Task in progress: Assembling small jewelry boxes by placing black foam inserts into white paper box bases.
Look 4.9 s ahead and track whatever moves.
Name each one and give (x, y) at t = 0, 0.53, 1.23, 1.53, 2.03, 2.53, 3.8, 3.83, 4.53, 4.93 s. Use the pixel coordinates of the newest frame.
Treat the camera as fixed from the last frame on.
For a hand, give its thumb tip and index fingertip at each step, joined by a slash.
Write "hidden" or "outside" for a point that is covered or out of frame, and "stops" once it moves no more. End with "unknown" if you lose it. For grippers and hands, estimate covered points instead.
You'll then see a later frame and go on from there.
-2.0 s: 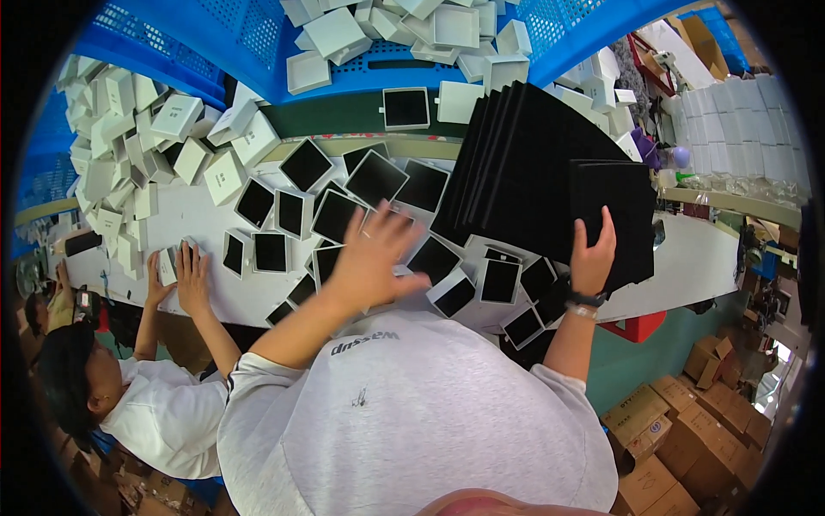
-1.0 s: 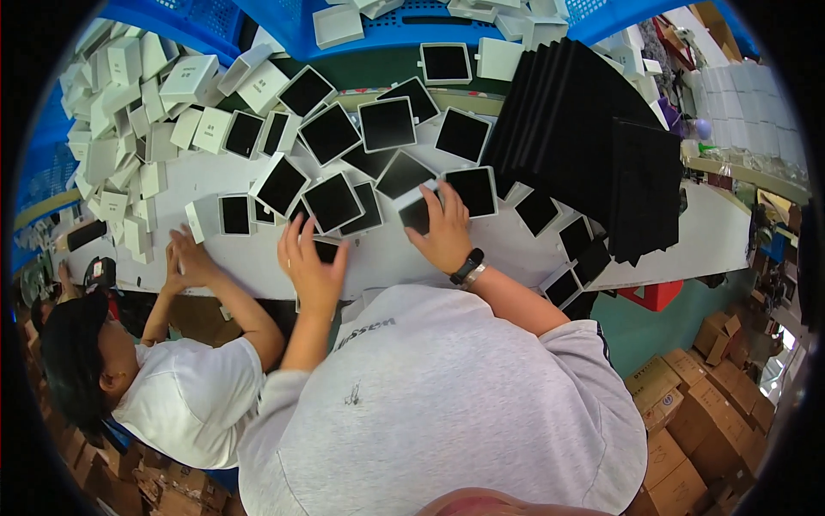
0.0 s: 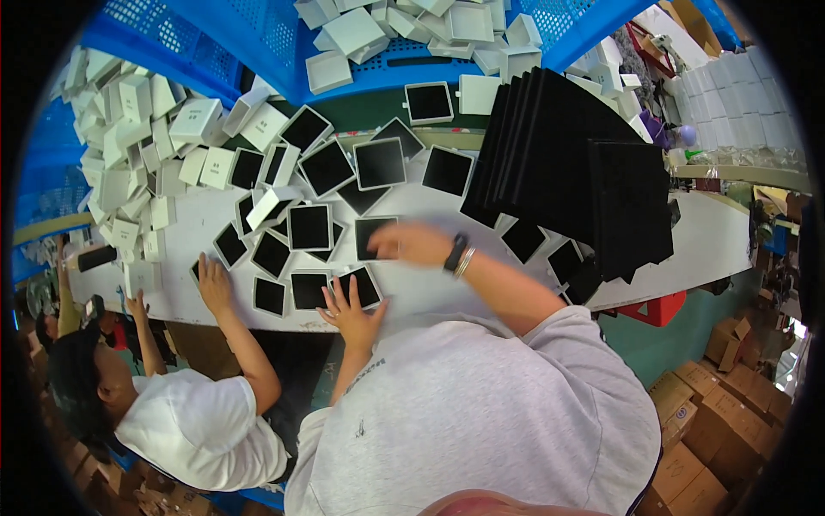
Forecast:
white box base with pull tab: (480, 94) (455, 101) (468, 266) (467, 271) (457, 303) (497, 344) (410, 332) (420, 336) (540, 361) (470, 345)
white box base with black insert: (428, 102) (412, 96) (399, 95) stops
white box base with black insert: (357, 289) (331, 266) stops
black foam insert: hidden hidden hidden (643, 219) (472, 308) (479, 341) (402, 333) (412, 337) (532, 364) (468, 353)
black foam insert: hidden hidden hidden hidden hidden hidden hidden hidden (558, 403) (517, 386)
left hand: (384, 301)/(351, 278) (390, 286)/(349, 249) (457, 276)/(451, 260) (459, 285)/(447, 264) (458, 316)/(446, 287) (485, 355)/(492, 330) (409, 313)/(409, 309) (419, 319)/(419, 316) (544, 360)/(546, 354) (463, 364)/(462, 354)
right hand: (382, 255)/(374, 246) (453, 134)/(455, 75) (601, 218)/(614, 205) (644, 244)/(640, 233) (482, 349)/(477, 333) (497, 363)/(501, 341) (473, 321)/(475, 317) (475, 326)/(477, 322) (556, 375)/(561, 345) (488, 358)/(491, 331)

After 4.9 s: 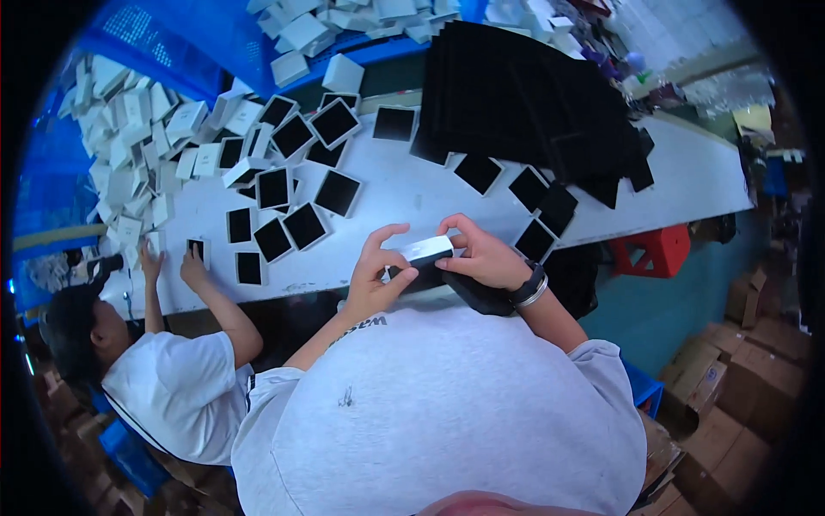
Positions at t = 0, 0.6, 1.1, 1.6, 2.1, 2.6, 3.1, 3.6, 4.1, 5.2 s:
white box base with pull tab: (423, 258) (412, 240) (346, 247) (345, 201) hidden hidden hidden hidden hidden hidden
white box base with black insert: (342, 74) (342, 74) (342, 74) (338, 76) (374, 194) (334, 194) stops
white box base: hidden hidden hidden (282, 65) (282, 65) (282, 65) (282, 69) (318, 128) (409, 195) (412, 224)
white box base with black insert: hidden hidden hidden hidden hidden hidden (453, 199) (361, 170) stops
black foam insert: (425, 271) (412, 248) (347, 247) (345, 201) hidden hidden hidden hidden hidden hidden
black foam insert: (482, 294) (457, 265) (433, 236) (493, 218) (434, 175) (562, 258) (480, 253) (414, 244) (432, 209) (418, 233)
left hand: (411, 269)/(407, 257) (390, 228)/(388, 217) (343, 243)/(336, 211) (341, 82)/(326, 75) (364, 232)/(373, 222) (273, 212)/(252, 192) (288, 87)/(281, 81) (326, 169)/(328, 160) (399, 254)/(410, 244) (417, 251)/(386, 199)
right hand: (438, 261)/(440, 237) (425, 226)/(431, 217) (410, 203)/(418, 206) (506, 216)/(502, 194) (454, 163)/(447, 146) (578, 236)/(575, 241) (490, 228)/(488, 224) (409, 220)/(407, 206) (432, 192)/(425, 170) (425, 210)/(421, 187)

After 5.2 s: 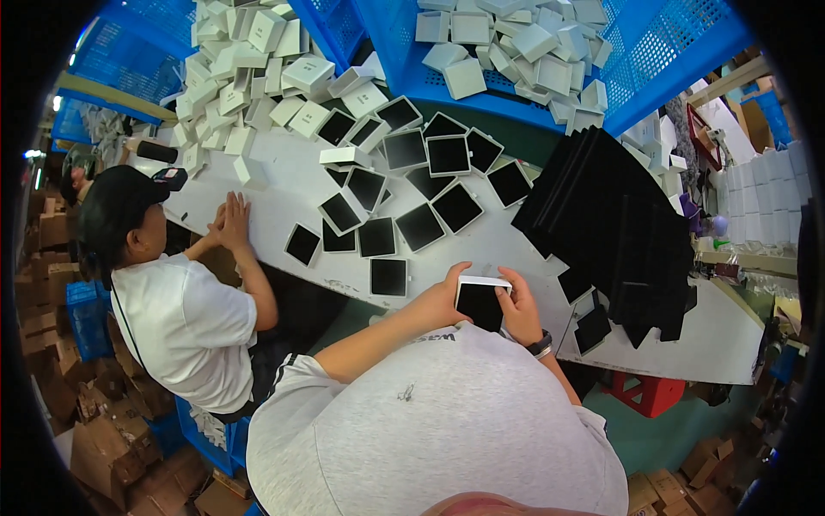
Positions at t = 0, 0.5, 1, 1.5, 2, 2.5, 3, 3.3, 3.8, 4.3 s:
white box base with black insert: (419, 227) (419, 227) (419, 227) (419, 227) (419, 227) (419, 227) (419, 227) (419, 227) (338, 236) (315, 221)
white box base: (482, 302) (461, 252) (474, 228) (435, 248) (394, 263) (364, 257) (386, 265) (384, 271) (374, 257) (331, 204)
white box base with black insert: (456, 208) (456, 208) (456, 208) (456, 208) (456, 208) (435, 215) (430, 271) (427, 280) (401, 266) (387, 246)
white box base with black insert: (388, 276) (388, 276) (377, 267) (324, 257) (308, 240) stops
black foam insert: (480, 306) (457, 275) (477, 248) (445, 271) (407, 283) (369, 272) (383, 273) (373, 274) (363, 259) (348, 242)
left hand: (471, 322)/(467, 262) (456, 294)/(440, 246) (401, 294)/(389, 264) (348, 282)/(333, 265) (379, 300)/(350, 275) (385, 296)/(379, 267) (400, 279)/(376, 237) (377, 283)/(359, 248) (358, 251)/(345, 240) (394, 278)/(397, 256)
right hand: (496, 290)/(501, 267) (473, 282)/(482, 247) (478, 245)/(506, 235) (455, 279)/(460, 273) (413, 290)/(421, 305) (444, 240)/(436, 216) (442, 296)/(428, 281) (437, 305)/(423, 289) (411, 289)/(403, 267) (435, 214)/(431, 203)

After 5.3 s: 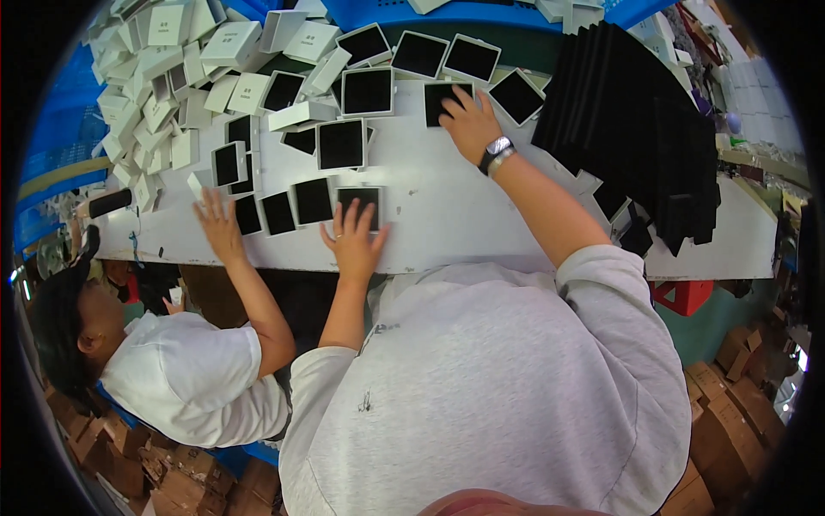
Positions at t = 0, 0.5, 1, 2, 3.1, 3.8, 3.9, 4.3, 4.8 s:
white box base with black insert: (358, 208) (318, 202) (294, 207) (249, 204) stops
white box base with black insert: (449, 104) (364, 203) (340, 202) (300, 203) (300, 203) (300, 203) (300, 203) hidden hidden
white box base with black insert: (367, 92) (367, 92) (367, 92) (399, 86) (350, 105) (350, 105) (348, 110) (280, 148) (252, 153)
white box base with black insert: hidden hidden (412, 190) (392, 200) (381, 205) stops
white box base with black insert: hidden hidden (377, 68) (377, 68) (377, 68) (377, 68) (377, 68) (377, 104) (281, 150)
left hand: (386, 229)/(369, 206) (376, 233)/(359, 203) (341, 188)/(332, 176) (422, 208)/(410, 208) (368, 159)/(366, 157) (310, 145)/(294, 129) (357, 141)/(341, 123) (306, 161)/(294, 162) (322, 184)/(304, 180)
right hand: (452, 132)/(444, 122) (378, 231)/(365, 223) (427, 212)/(420, 213) (426, 135)/(414, 109) (488, 166)/(490, 152) (402, 157)/(392, 130) (392, 148)/(380, 121) (412, 143)/(402, 145) (359, 124)/(333, 114)

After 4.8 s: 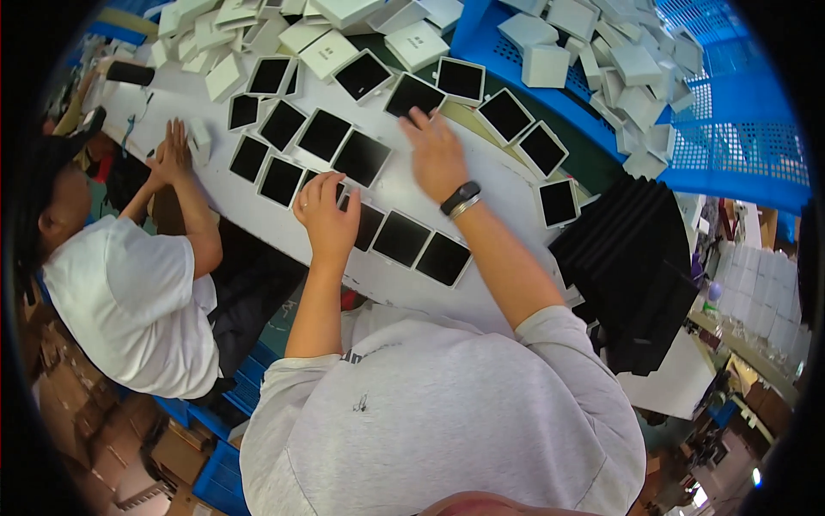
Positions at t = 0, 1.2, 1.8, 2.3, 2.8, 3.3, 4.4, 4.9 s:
white box base with black insert: (414, 99) (379, 172) (379, 168) (374, 178) stops
white box base with black insert: (504, 116) (504, 116) (451, 174) (414, 199) (405, 206) stops
white box base with black insert: (543, 148) (543, 148) (543, 148) (543, 148) (528, 153) (428, 138) (391, 123) (383, 125)
white box base with black insert: (558, 203) (558, 203) (558, 203) (558, 203) (558, 203) (558, 203) (411, 159) (413, 155)
white box base with black insert: (460, 80) (460, 80) (460, 80) (460, 80) (465, 82) (476, 100) (444, 112) (444, 112)
left hand: (358, 191)/(344, 178) (389, 248)/(379, 214) (421, 201)/(422, 171) (426, 102)/(435, 76) (439, 108)/(453, 85) (436, 124)/(443, 110) (401, 164)/(411, 141) (481, 235)/(484, 227)
right hand: (420, 154)/(403, 130) (393, 208)/(382, 202) (452, 203)/(444, 196) (417, 227)/(409, 226) (517, 183)/(523, 162) (426, 190)/(424, 167) (420, 149)/(410, 137) (563, 329)/(577, 325)

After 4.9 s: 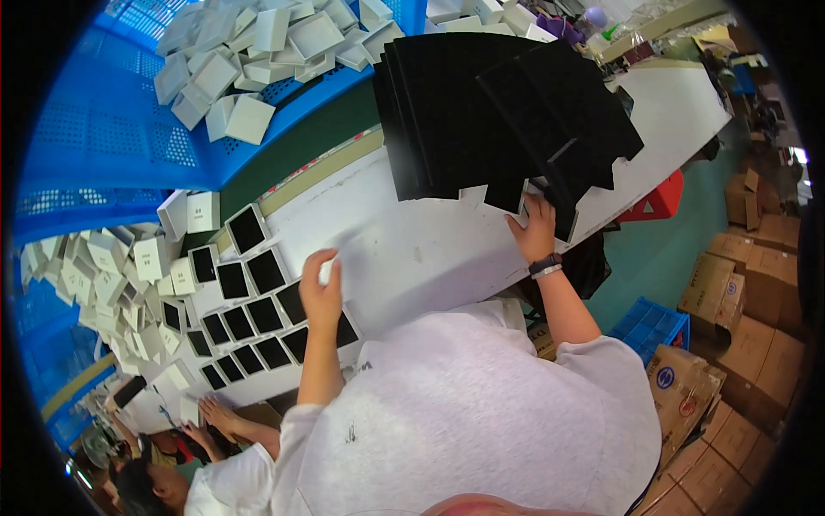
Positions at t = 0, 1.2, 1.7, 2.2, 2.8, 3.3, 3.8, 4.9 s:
white box base with black insert: (505, 196) (473, 248) (433, 226) (416, 260) (375, 253) (211, 266) stops
black foam insert: hidden hidden hidden (411, 254) (368, 326) (359, 319) (336, 300) (383, 302)
white box base: (249, 119) (249, 119) (249, 119) (249, 119) (249, 119) (249, 119) (242, 134) (374, 284)
left hand: (338, 264)/(334, 256) (425, 290)/(415, 281) (268, 309)/(267, 309) (408, 257)/(401, 251) (351, 323)/(337, 292) (350, 325)/(328, 300) (337, 314)/(323, 303) (371, 309)/(355, 287)
right hand: (507, 217)/(513, 200) (489, 261)/(489, 237) (437, 244)/(429, 211) (426, 281)/(417, 271) (391, 272)/(380, 270) (273, 147)/(258, 120) (245, 138)/(257, 104) (403, 297)/(387, 270)

